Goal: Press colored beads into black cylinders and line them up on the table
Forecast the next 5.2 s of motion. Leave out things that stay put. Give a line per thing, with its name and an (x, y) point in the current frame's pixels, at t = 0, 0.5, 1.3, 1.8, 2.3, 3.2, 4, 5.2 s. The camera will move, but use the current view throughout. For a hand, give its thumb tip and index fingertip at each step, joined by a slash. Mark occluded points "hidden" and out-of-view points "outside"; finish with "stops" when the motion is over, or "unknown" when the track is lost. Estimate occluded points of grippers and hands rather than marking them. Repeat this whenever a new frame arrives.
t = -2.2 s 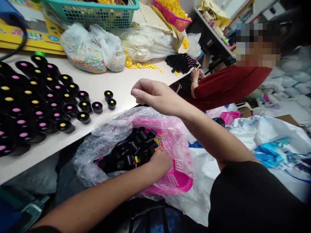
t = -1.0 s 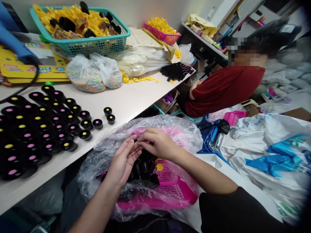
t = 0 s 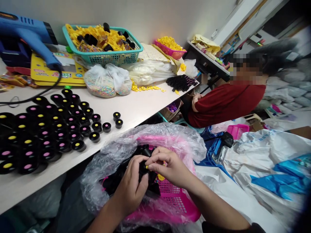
black cylinder: (143, 169) (144, 170) (132, 167) (120, 115) (112, 116) stops
black cylinder: hidden hidden hidden hidden hidden (151, 168) (133, 168) (131, 124)
yellow bead: (147, 167) hidden hidden hidden (112, 114) stops
yellow bead: hidden hidden hidden hidden hidden hidden (137, 168) (130, 124)
left hand: (145, 175)/(149, 161) (143, 177)/(149, 164) (130, 164)/(129, 152) (124, 162)/(126, 152) (125, 157)/(127, 152) (154, 171)/(155, 163) (134, 171)/(136, 159) (117, 157)/(116, 145)
right hand: (147, 167)/(145, 167) (141, 173)/(147, 158) (128, 185)/(118, 169) (125, 119)/(117, 111) (116, 103)/(116, 102) unknown

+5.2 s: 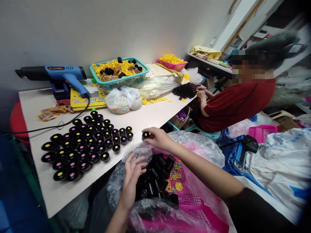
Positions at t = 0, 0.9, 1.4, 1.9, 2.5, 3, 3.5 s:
black cylinder: (146, 135) (140, 132) stops
black cylinder: hidden hidden (173, 169) (155, 174) (154, 177) (154, 180) (144, 180)
yellow bead: (145, 135) (140, 130) stops
left hand: (137, 165)/(134, 155) (173, 166)/(175, 164) (170, 172)/(172, 168) (157, 179)/(156, 167) (153, 183)/(156, 169) (154, 186)/(158, 174) (143, 177)/(149, 179)
right hand: (144, 143)/(141, 135) (186, 172)/(185, 175) (182, 173)/(183, 175) (162, 178)/(163, 179) (157, 175)/(156, 176) (153, 187)/(156, 170) (149, 194)/(140, 167)

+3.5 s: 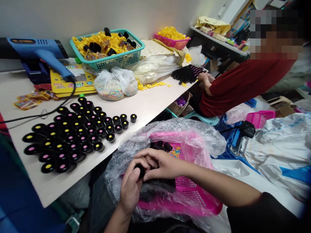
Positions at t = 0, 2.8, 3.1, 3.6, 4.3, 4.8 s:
black cylinder: (139, 171) (127, 113) stops
black cylinder: hidden (152, 160) (152, 163) (148, 165) (148, 166) (139, 168)
left hand: (139, 167)/(145, 169) (155, 161)/(152, 153) (152, 164)/(154, 155) (148, 168)/(148, 155) (148, 172)/(151, 158) (138, 163)/(141, 161)
right hand: (145, 183)/(136, 157) (182, 149)/(181, 148) (167, 152)/(165, 150) (152, 160)/(148, 162) (147, 170)/(150, 156) (141, 179)/(131, 157)

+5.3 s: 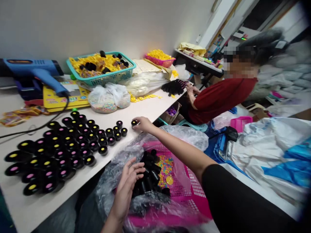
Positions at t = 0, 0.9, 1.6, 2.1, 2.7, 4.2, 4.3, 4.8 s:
black cylinder: hidden hidden hidden (146, 167) (139, 172) (130, 176) (129, 174) (136, 177)
pink bead: hidden hidden hidden (149, 162) (140, 169) (127, 175) (127, 174) (134, 140)
left hand: (132, 169)/(134, 160) (154, 170)/(157, 169) (161, 149)/(159, 150) (149, 170)/(143, 157) (141, 175)/(140, 162) (127, 171)/(135, 169) (128, 171)/(135, 167) (135, 172)/(134, 167)
right hand: (135, 129)/(132, 122) (164, 155)/(163, 157) (165, 149)/(165, 152) (149, 161)/(148, 163) (139, 171)/(141, 167) (133, 185)/(124, 166) (133, 184)/(124, 166) (135, 184)/(127, 175)

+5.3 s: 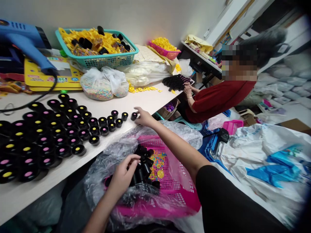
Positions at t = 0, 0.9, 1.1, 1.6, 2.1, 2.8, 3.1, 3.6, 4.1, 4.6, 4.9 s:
black cylinder: hidden (137, 164) (133, 165) (155, 184) (142, 180) (140, 181) (134, 170) (132, 172) (131, 171) (119, 174) (117, 174)
pink bead: hidden hidden hidden hidden hidden hidden (141, 163) (132, 168) hidden hidden hidden
left hand: (135, 160)/(139, 158) (137, 166)/(139, 159) (132, 169)/(136, 161) (154, 182)/(160, 178) (143, 194)/(152, 186) (146, 185)/(146, 178) (136, 174)/(136, 160) (133, 174)/(135, 161) (134, 174)/(137, 162) (119, 171)/(126, 172) (116, 169)/(123, 164)
right hand: (137, 120)/(135, 109) (163, 153)/(160, 154) (158, 152)/(152, 151) (157, 164)/(155, 164) (159, 171)/(157, 174) (155, 173)/(156, 173) (143, 163)/(140, 164) (135, 167)/(133, 169) (132, 174)/(135, 160) (122, 185)/(114, 160) (120, 185)/(110, 161)

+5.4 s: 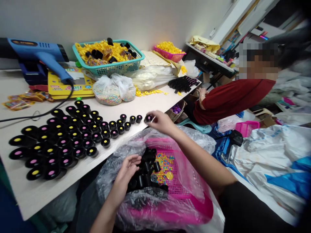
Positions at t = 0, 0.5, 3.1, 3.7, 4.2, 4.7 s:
black cylinder: hidden hidden outside outside (102, 195) (97, 184)
pink basket with plastic bag of parts: (163, 181) (163, 181) (135, 194) (139, 192) (140, 189) (140, 189)
left hand: (134, 163)/(138, 157) (157, 165)/(164, 167) (92, 217)/outside (94, 221)/(84, 226) (115, 185)/(108, 183) (111, 178)/(104, 175)
right hand: (147, 127)/(145, 121) (156, 131)/(152, 128) (126, 199)/(119, 180) (135, 176)/(134, 170) (144, 173)/(146, 171) (121, 198)/(119, 179)

